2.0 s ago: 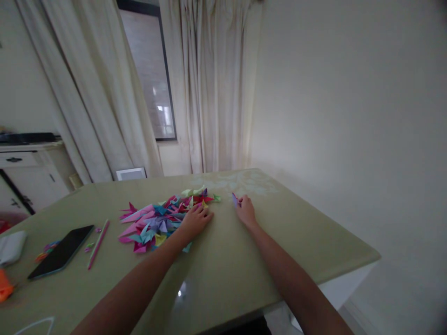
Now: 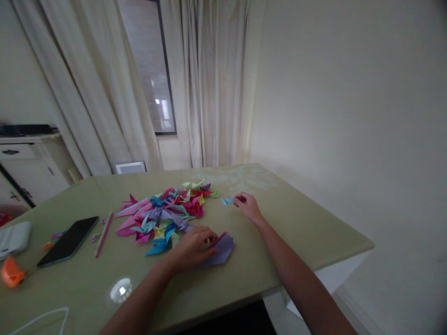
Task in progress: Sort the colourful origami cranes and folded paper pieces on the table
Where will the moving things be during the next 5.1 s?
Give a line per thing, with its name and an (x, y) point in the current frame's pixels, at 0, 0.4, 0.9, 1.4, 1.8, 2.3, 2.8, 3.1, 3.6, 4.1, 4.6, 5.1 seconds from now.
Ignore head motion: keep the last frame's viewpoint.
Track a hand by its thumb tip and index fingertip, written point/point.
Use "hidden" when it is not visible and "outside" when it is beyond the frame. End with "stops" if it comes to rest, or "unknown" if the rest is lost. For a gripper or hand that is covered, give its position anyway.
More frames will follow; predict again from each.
small light blue origami boat: (228, 201) (226, 202) (222, 201) (219, 208) stops
left hand: (216, 247)/(217, 242) (207, 215)/(209, 217) (201, 218)/(207, 219) (216, 226)/(213, 223) (214, 219)/(217, 216) (214, 216)/(214, 211) (213, 219)/(214, 210) (214, 220)/(215, 211) (213, 219)/(214, 210) (215, 219)/(214, 211) (214, 219)/(214, 210) (212, 216)/(212, 206)
right hand: (233, 198)/(234, 200) (231, 200)/(232, 201) (229, 200)/(231, 200) (224, 205)/(225, 205) (222, 206)/(224, 207) (224, 208)/(224, 208) (225, 211)/(226, 211) (224, 211)/(226, 211) (223, 210)/(225, 209) (221, 211)/(220, 206) stops

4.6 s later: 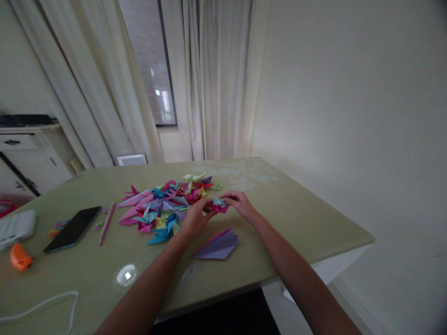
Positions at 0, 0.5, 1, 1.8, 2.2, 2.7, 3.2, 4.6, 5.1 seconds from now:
small light blue origami boat: (219, 202) (218, 202) (219, 205) (218, 202) (216, 197) (209, 200) (207, 199) (207, 200) (226, 196)
small magenta origami boat: (219, 208) (219, 207) (215, 208) (219, 208) (218, 203) (218, 203) (216, 201) (229, 208) (228, 206)
left hand: (215, 211)/(215, 202) (213, 208)/(213, 198) (213, 209)/(217, 198) (217, 212)/(212, 203) (217, 210)/(210, 201) (213, 203)/(209, 195) (210, 201)/(207, 198) (209, 203)/(209, 203) (208, 203)/(213, 199)
right hand: (223, 200)/(220, 198) (222, 200)/(218, 199) (220, 202)/(217, 202) (221, 197)/(220, 195) (218, 204)/(218, 191) (217, 205)/(215, 201) (219, 201)/(216, 201) (225, 215)/(222, 207) (219, 197)/(220, 197)

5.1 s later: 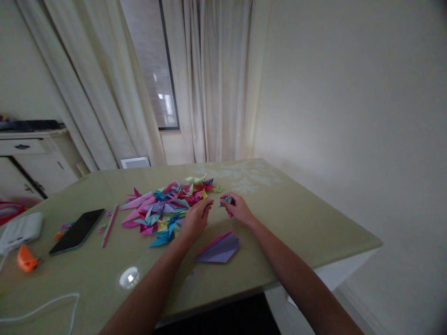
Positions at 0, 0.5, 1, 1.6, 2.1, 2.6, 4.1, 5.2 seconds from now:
small light blue origami boat: (227, 199) (238, 188) stops
small magenta origami boat: (229, 208) (236, 201) (242, 194) stops
lavender origami crane: hidden (199, 227) (208, 207) (266, 215) (285, 223) stops
magenta origami crane: hidden hidden hidden hidden hidden (195, 205) (228, 194) (268, 217)
left hand: (209, 206)/(214, 202) (200, 226)/(198, 217) (207, 207)/(210, 202) (190, 204)/(196, 198) (192, 204)/(198, 201) (198, 206)/(199, 200) (210, 207)/(209, 204) (214, 211)/(211, 205)
right hand: (220, 200)/(221, 200) (233, 189)/(236, 182) (207, 213)/(204, 209) (264, 207)/(265, 210) (271, 195)/(265, 189) (211, 219)/(210, 213) (222, 195)/(222, 190) (212, 210)/(213, 207)

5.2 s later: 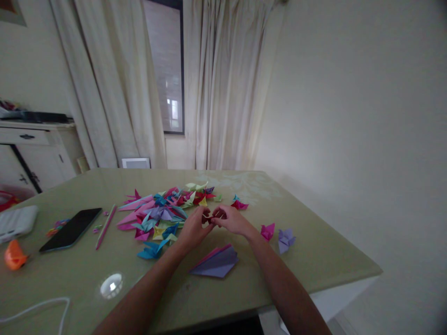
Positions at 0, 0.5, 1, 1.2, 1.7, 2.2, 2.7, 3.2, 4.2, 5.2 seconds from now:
small red origami boat: (212, 218) (230, 208) (231, 205) (232, 204) (233, 201) stops
small yellow origami boat: (203, 202) (203, 202) (217, 212) (222, 213) (232, 210) (243, 207) stops
small green origami boat: (219, 198) (219, 198) (219, 198) (219, 198) (220, 198) (222, 212) hidden hidden (235, 210) (235, 210)
red origami crane: hidden (204, 196) (204, 196) (204, 196) (204, 196) (204, 196) (209, 195) (213, 206) (249, 197) (293, 228)
small red origami boat: hidden hidden hidden hidden hidden hidden hidden (205, 218) (211, 224) (217, 211)
left hand: (214, 220)/(211, 214) (197, 219)/(206, 210) (211, 216)/(216, 218) (215, 216)/(222, 209) (215, 207)/(221, 205) (204, 202)/(210, 198) (205, 200)/(207, 197) (209, 210)/(213, 204) (211, 224)/(211, 226) (204, 218)/(204, 209)
right hand: (212, 219)/(213, 217) (232, 208)/(231, 206) (229, 208)/(225, 205) (224, 215)/(221, 208) (230, 208)/(227, 206) (222, 216)/(219, 216) (225, 206)/(224, 204) (226, 207)/(225, 209) (251, 191)/(249, 193) (211, 215)/(211, 210)

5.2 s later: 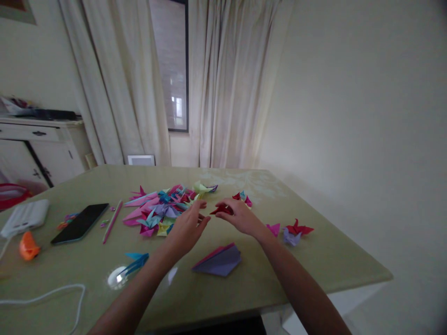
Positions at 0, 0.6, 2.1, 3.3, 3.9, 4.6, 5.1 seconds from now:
small red origami boat: (221, 209) (235, 200) stops
blue origami crane: (135, 263) (161, 255) (284, 219) stops
lavender origami crane bunch: hidden hidden (200, 206) (206, 214) (207, 210) (208, 216) (207, 225)
left hand: (208, 216)/(207, 207) (166, 255)/(168, 254) (195, 203)/(197, 202) (204, 207)/(202, 205) (201, 205)/(197, 201) (207, 211)/(204, 208) (209, 214)/(209, 209)
right hand: (215, 214)/(215, 209) (235, 198)/(233, 200) (232, 209)/(231, 205) (214, 208)/(215, 208) (216, 206)/(218, 206) (210, 213)/(209, 210) (208, 216)/(209, 215)

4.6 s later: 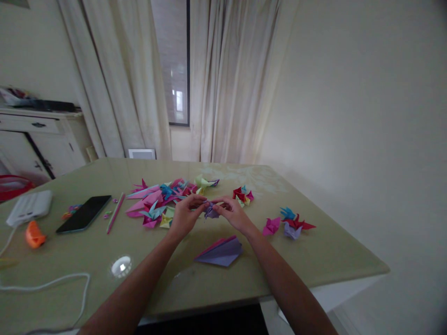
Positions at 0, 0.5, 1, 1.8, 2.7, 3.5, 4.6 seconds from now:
lavender origami crane bunch: (211, 209) (210, 217) (276, 204) (279, 220) stops
light green paper plane: hidden hidden hidden (203, 194) (209, 256) (224, 259) (224, 259)
light blue and red paper plane: hidden hidden hidden hidden (194, 204) (195, 208) (209, 208)
left hand: (210, 204)/(206, 201) (212, 207)/(212, 202) (166, 197)/(169, 195) (196, 199)/(198, 196) (185, 206)/(191, 199) (184, 207)/(189, 208) (194, 204)/(196, 205)
right hand: (213, 206)/(211, 203) (210, 209)/(211, 209) (278, 199)/(278, 199) (202, 202)/(206, 193) (213, 256)/(210, 248) (196, 219)/(197, 206) (217, 211)/(218, 215)

